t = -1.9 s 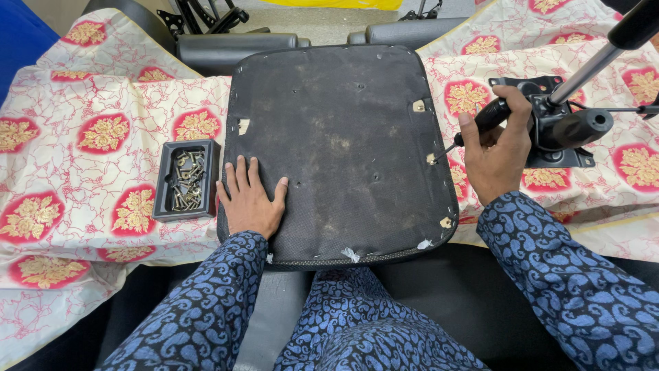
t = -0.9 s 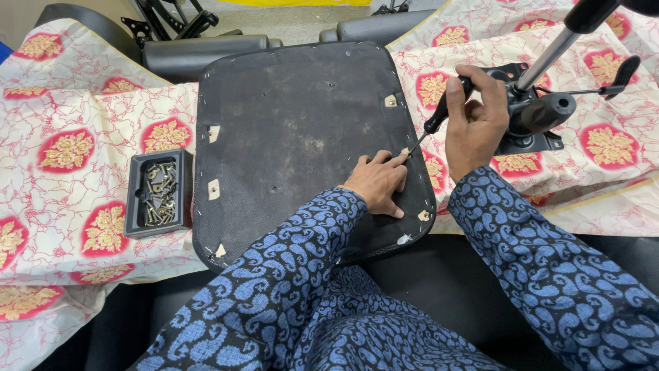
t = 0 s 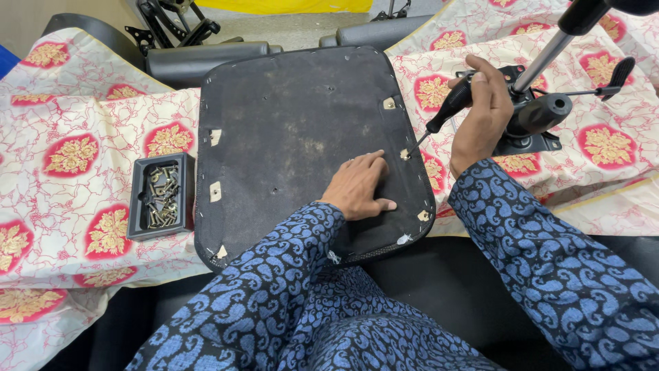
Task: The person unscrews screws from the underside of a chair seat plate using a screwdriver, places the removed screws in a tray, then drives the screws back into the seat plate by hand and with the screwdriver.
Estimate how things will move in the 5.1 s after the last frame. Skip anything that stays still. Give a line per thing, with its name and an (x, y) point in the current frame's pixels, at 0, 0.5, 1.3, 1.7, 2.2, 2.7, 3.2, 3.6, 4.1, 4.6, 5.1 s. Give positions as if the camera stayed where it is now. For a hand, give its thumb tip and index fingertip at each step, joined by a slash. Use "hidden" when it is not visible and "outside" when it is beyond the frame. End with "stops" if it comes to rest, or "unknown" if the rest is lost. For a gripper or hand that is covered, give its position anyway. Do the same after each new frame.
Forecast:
left hand: (391, 208)/(381, 174) (347, 197)/(322, 164) (346, 196)/(323, 164) unknown
right hand: (481, 73)/(467, 58) (448, 74)/(459, 67) (450, 81)/(450, 68) (451, 79)/(447, 67) (452, 76)/(450, 69) (455, 72)/(454, 65) (444, 75)/(446, 69) (456, 75)/(452, 71) (459, 72)/(452, 68) (456, 74)/(450, 66) (451, 73)/(447, 63)

